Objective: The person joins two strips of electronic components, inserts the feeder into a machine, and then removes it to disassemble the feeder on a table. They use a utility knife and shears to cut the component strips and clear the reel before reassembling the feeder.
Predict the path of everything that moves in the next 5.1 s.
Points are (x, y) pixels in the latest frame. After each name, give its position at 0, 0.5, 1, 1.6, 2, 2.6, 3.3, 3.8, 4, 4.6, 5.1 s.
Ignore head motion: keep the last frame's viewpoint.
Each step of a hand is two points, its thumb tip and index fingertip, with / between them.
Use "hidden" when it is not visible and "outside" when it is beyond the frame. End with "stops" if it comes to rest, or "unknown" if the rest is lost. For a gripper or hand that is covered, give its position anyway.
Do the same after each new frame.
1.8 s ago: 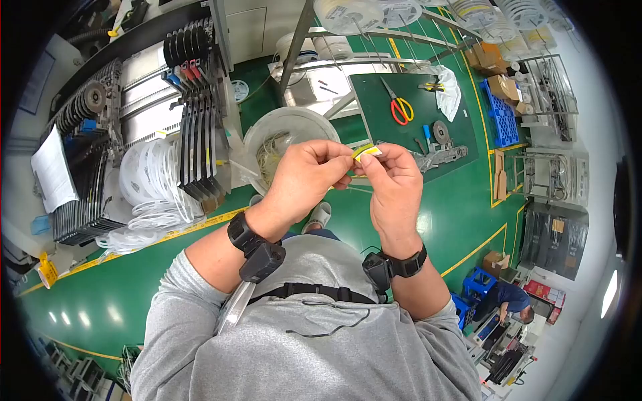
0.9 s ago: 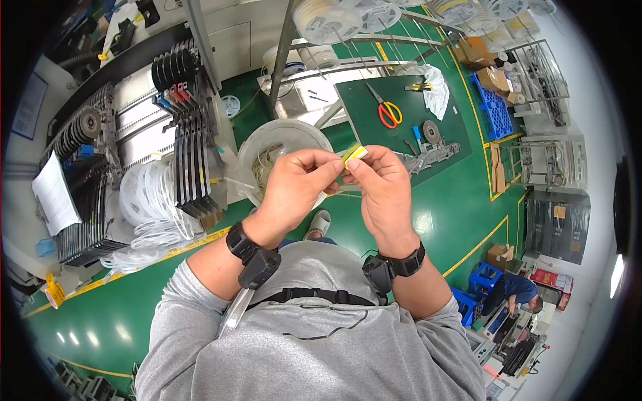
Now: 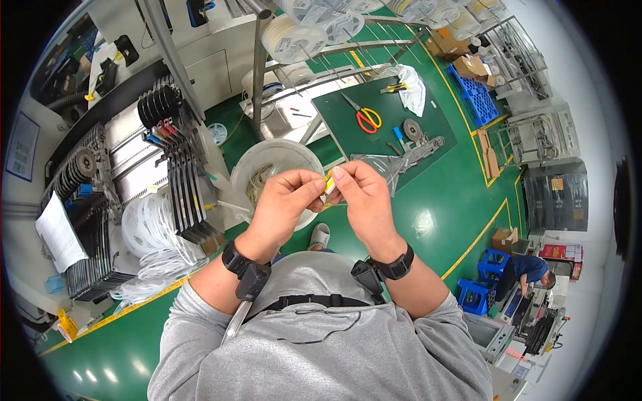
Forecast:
yellow splice tape: (329, 182) (329, 184) (337, 176) (339, 173) (345, 169) (337, 178) (354, 178) (374, 168) (373, 174) (390, 183) (338, 209)
white plastic component reel: (237, 321) (232, 320) (234, 319) (239, 310) (239, 306) (234, 307) (253, 305) (354, 295) (390, 283) (424, 289) (332, 338)
clear feeder component strip: hidden hidden hidden hidden hidden hidden hidden (404, 175) (404, 175) (394, 187) (393, 191)
left hand: (319, 181)/(325, 186) (323, 182)/(327, 188) (326, 183)/(333, 179) (331, 174)/(333, 175) (337, 168)/(340, 170) (334, 173)/(338, 175) (347, 177)/(352, 179) (371, 172)/(371, 173) (371, 177)/(369, 181) (389, 187)/(387, 190) (333, 214)/(333, 215)
right hand: (337, 169)/(330, 177) (336, 173)/(330, 178) (340, 179)/(336, 170) (342, 179)/(343, 171) (349, 173)/(353, 168) (349, 187)/(346, 175) (364, 185)/(362, 174) (415, 174)/(415, 173) (403, 181)/(403, 182) (381, 181)/(378, 185) (371, 203)/(363, 204)

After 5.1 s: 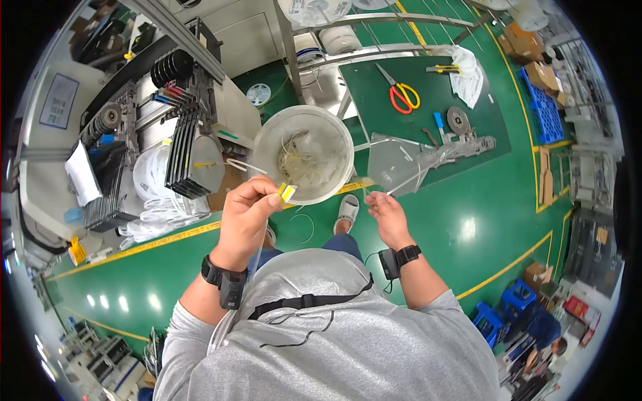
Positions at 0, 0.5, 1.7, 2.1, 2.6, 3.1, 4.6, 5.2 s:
yellow splice tape: (286, 192) (203, 233) (351, 223) (370, 222) (339, 230) (300, 230) (293, 210) (300, 201)
white plastic component reel: (222, 331) (130, 299) (255, 346) (264, 359) (213, 348) (179, 331) (188, 328) (191, 322)
clear feeder component strip: (399, 186) (321, 228) (385, 162) (434, 156) (375, 171) (251, 170) (209, 218) (213, 201)
left hand: (277, 197)/(279, 198) (194, 232)/(197, 233) (338, 224)/(338, 224) (357, 225)/(354, 224) (322, 234)/(320, 228) (274, 232)/(275, 223) (272, 209)/(285, 203) (283, 201)/(291, 200)
right hand: (379, 194)/(371, 193) (309, 235)/(306, 230) (347, 186)/(330, 188) (369, 184)/(350, 184) (349, 189)/(341, 175) (301, 194)/(297, 182) (311, 191)/(312, 174) (316, 185)/(319, 171)

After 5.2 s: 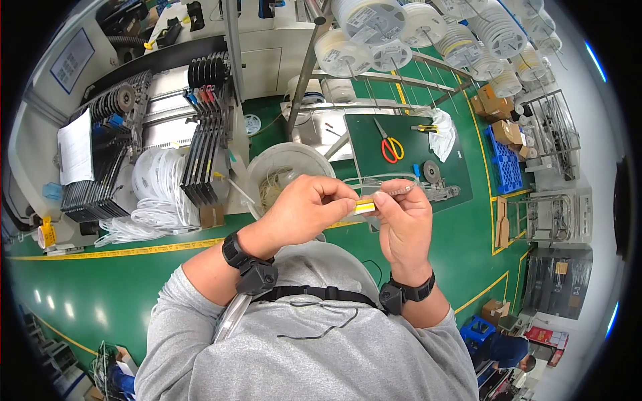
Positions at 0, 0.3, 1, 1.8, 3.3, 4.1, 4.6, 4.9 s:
yellow splice tape: (364, 206) (367, 204) (365, 203) (363, 201) hidden (339, 197) (338, 194) (337, 190)
white plastic component reel: (232, 317) (232, 313) (231, 312) (230, 315) (237, 319) (247, 337) (253, 338) (255, 338)
clear feeder component strip: (386, 178) (390, 177) (387, 177) (385, 177) (369, 169) (356, 163) (358, 162) (356, 171)
left hand: (350, 205)/(351, 207) (353, 203)/(353, 204) (353, 203)/(353, 204) (349, 201)/(348, 203) (347, 194)/(339, 201) (324, 201)/(323, 205) (327, 198)/(325, 202) (328, 194)/(325, 200)
right hand: (381, 195)/(384, 186) (384, 192)/(387, 183) (383, 192)/(385, 184) (379, 190)/(380, 182) (360, 192)/(357, 185) (350, 181)/(349, 174) (344, 183)/(344, 176) (344, 181)/(344, 174)

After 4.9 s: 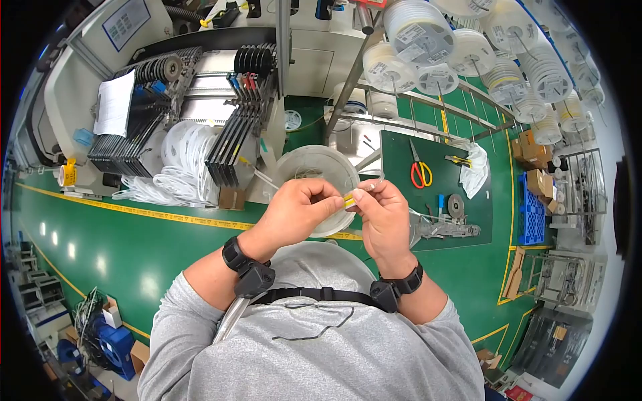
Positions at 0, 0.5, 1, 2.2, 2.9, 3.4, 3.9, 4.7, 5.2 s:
yellow splice tape: (349, 199) (332, 194) (289, 189) (327, 179) (350, 187) (366, 193) (359, 199) (369, 200) (351, 183)
white plastic component reel: (231, 320) (226, 323) (214, 328) (198, 297) (222, 296) (227, 306) (233, 313) (226, 312) (216, 302)
clear feeder component strip: (371, 185) (344, 180) (319, 175) (348, 174) (394, 175) (389, 172) (382, 182) (390, 187) (361, 171)
left hand: (339, 202)/(335, 207) (322, 195)/(319, 202) (279, 190)/(279, 197) (316, 179)/(310, 196) (362, 197)/(352, 200) (356, 199)/(352, 203) (355, 205)/(349, 206) (354, 206)/(347, 216) (347, 195)/(351, 190)
right hand: (358, 192)/(359, 185) (334, 197)/(334, 189) (347, 171)/(349, 167) (335, 192)/(342, 183) (375, 185)/(372, 195) (383, 181)/(381, 189) (370, 190)/(368, 195) (368, 206)/(363, 191) (357, 185)/(353, 191)

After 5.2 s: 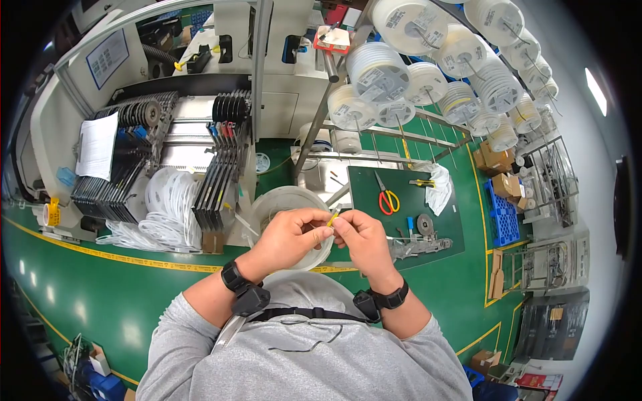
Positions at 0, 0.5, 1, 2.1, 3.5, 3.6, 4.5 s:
yellow splice tape: (332, 219) (324, 210) (293, 210) (306, 218) (325, 230) (325, 230) (330, 212)
white plastic component reel: (228, 333) (219, 325) (213, 330) (219, 335) (229, 328) stops
clear feeder component strip: (339, 208) hidden hidden (316, 203) (340, 210) (340, 210) (340, 200)
left hand: (331, 228)/(332, 224) (306, 214)/(324, 213) (291, 214)/(293, 218) (301, 222)/(299, 230) (322, 222)/(325, 237) (323, 222)/(325, 237) (322, 209)/(321, 225)
right hand: (337, 219)/(334, 225) (324, 223)/(325, 219) (317, 228)/(319, 225) (314, 209)/(299, 206) (332, 228)/(322, 222) (332, 227)/(321, 222) (327, 225)/(323, 208)

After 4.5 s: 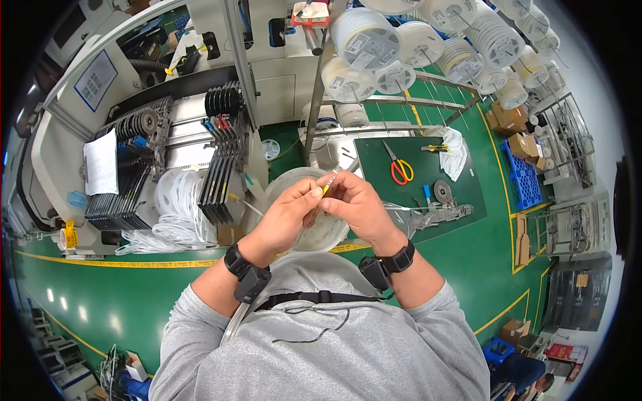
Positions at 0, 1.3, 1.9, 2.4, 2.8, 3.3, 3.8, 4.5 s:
yellow splice tape: (325, 188) (277, 266) (329, 285) (380, 300) (370, 269) (355, 227) (374, 225) (391, 324)
white plastic component reel: (236, 321) (211, 343) (365, 350) (391, 338) (376, 313) (365, 283) (374, 284) (390, 313)
clear feeder component strip: (334, 174) (329, 228) (384, 298) (384, 284) (366, 247) (352, 202) (362, 198) (383, 257)
left hand: (316, 187)/(317, 204) (277, 262)/(280, 277) (357, 300)/(364, 313) (386, 299)/(392, 305) (379, 276)/(375, 284) (368, 241)/(367, 253) (385, 247)/(382, 257) (387, 274)/(390, 283)
right hand: (323, 203)/(317, 185) (226, 336)/(232, 331) (370, 369)/(375, 344) (394, 357)/(399, 341) (368, 323)/(375, 296) (360, 302)/(370, 268) (367, 299)/(380, 267) (393, 334)/(400, 307)

